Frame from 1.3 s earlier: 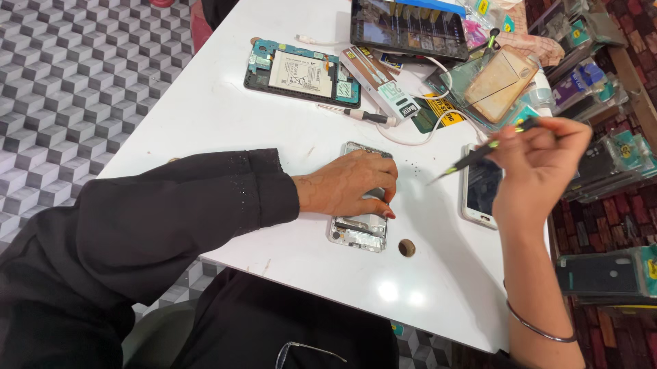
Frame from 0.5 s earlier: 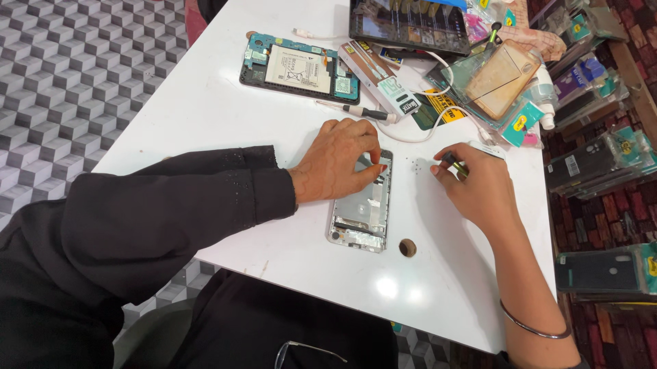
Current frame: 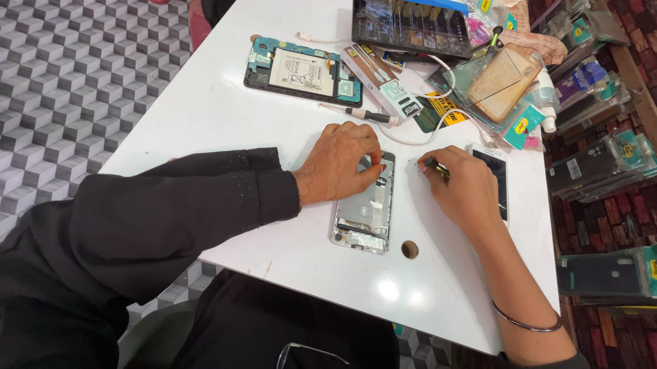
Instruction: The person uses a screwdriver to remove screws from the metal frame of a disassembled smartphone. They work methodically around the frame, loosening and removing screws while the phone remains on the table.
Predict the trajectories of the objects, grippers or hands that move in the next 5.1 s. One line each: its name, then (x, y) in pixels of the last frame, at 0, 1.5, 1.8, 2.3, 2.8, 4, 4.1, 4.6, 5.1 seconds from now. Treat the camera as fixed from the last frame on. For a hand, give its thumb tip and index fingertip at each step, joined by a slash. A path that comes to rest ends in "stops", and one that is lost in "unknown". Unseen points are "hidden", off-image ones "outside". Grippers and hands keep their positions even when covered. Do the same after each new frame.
black and green precision screwdriver: (439, 170) (406, 197) (405, 201) (411, 196) (409, 194) (443, 161) (439, 162) (441, 154) (429, 155)
left hand: (380, 172)/(372, 170) (377, 202)/(368, 160) (377, 203)/(366, 160) (375, 201)/(366, 158) (375, 200)/(365, 158) (362, 235)/(384, 211) (361, 235)/(381, 211) stops
right hand: (426, 170)/(424, 162) (403, 208)/(390, 197) (410, 210)/(390, 201) (408, 204)/(392, 191) (398, 205)/(390, 192) (457, 150)/(441, 140) (442, 149)/(439, 136) (416, 159)/(471, 115) (412, 163)/(452, 115)

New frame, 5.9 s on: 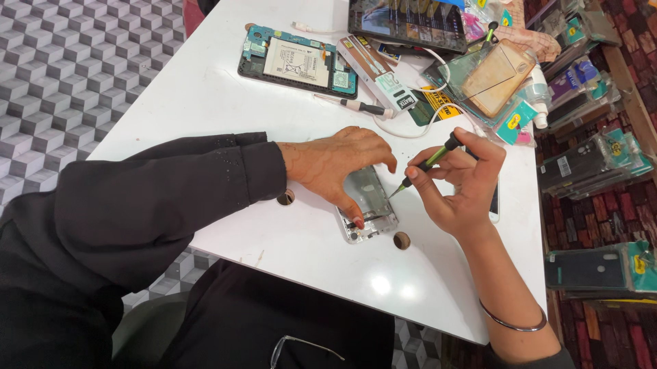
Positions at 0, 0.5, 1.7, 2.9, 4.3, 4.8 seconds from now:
left hand: (355, 227)/(392, 176) (353, 230)/(397, 170) (357, 229)/(381, 194) stops
right hand: (413, 170)/(457, 138) (407, 170)/(450, 138) (428, 172)/(456, 145) (435, 166)/(473, 159) (430, 175)/(468, 153) (427, 176)/(464, 153)

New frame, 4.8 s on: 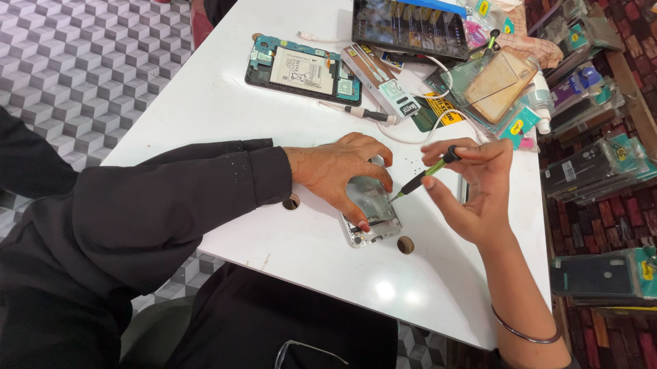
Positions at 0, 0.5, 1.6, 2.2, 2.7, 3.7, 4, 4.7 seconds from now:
black and green precision screwdriver: (424, 175) (422, 176) (440, 165) (422, 171) (427, 161) (425, 163) (423, 170) (421, 176)
left hand: (359, 233)/(381, 196) (358, 235)/(382, 196) (378, 231)/(377, 173) (386, 224)/(371, 171) (386, 222)/(374, 173) (368, 230)/(390, 184) (370, 228)/(384, 189) (370, 229)/(386, 189)
right hand: (427, 182)/(463, 159) (423, 188)/(459, 161) (427, 168)/(431, 160) (423, 174)/(419, 165) (426, 163)/(431, 155) (422, 168)/(424, 159) (417, 174)/(418, 167) (419, 180)/(413, 169)

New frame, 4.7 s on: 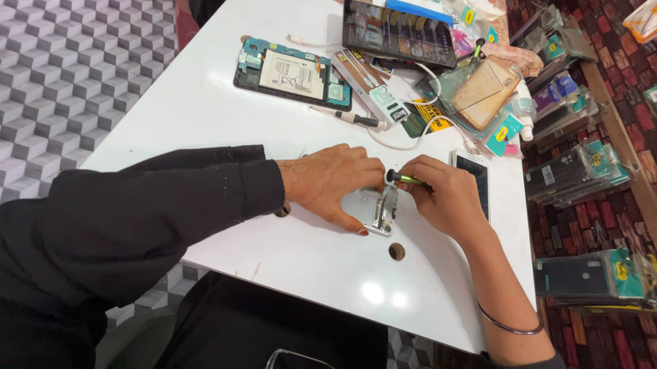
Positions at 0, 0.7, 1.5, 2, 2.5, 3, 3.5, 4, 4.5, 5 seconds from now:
black and green precision screwdriver: (410, 180) (392, 184) (414, 172) (398, 182) (398, 178) (390, 183) (391, 183) (394, 183) (396, 185) (403, 177)
left hand: (360, 235)/(375, 194) (361, 234)/(377, 176) (365, 231)/(380, 180) (363, 233)/(371, 175) stops
right hand: (408, 184)/(403, 174) (398, 187)/(389, 177) (412, 172)/(406, 154) (393, 187)/(390, 176) (399, 185)/(391, 172) (397, 187)/(385, 176) (400, 189)/(388, 177) (401, 187)/(390, 176) (395, 194)/(389, 156) (397, 184)/(396, 151)

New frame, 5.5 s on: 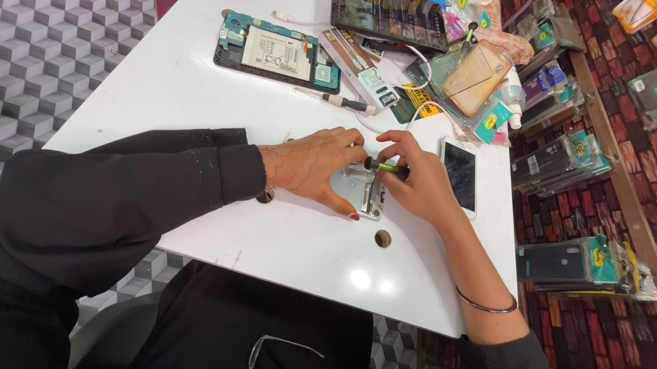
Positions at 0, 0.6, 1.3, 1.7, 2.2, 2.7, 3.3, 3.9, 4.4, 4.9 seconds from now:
right hand: (383, 175)/(382, 139) (384, 178)/(382, 140) (384, 174)/(385, 138) (381, 176)/(384, 140) (383, 175)/(386, 139) (378, 173)/(383, 139) (372, 173)/(383, 142) (377, 173)/(379, 156) stops

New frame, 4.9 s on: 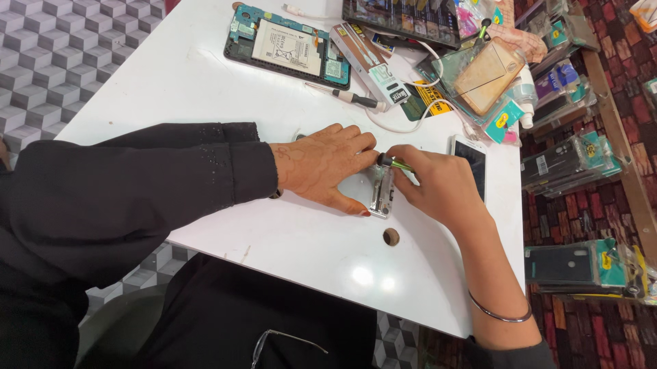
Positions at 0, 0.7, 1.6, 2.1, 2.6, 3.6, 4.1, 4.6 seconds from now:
black and green precision screwdriver: (400, 166) (407, 167) (413, 153) (404, 160) (403, 161) stops
right hand: (393, 172)/(393, 154) (401, 173)/(402, 163) (413, 160)/(414, 147) (390, 166)/(403, 145) (389, 168)/(400, 144) (394, 168)/(397, 144) (389, 169)/(394, 144) (391, 172)/(394, 150)

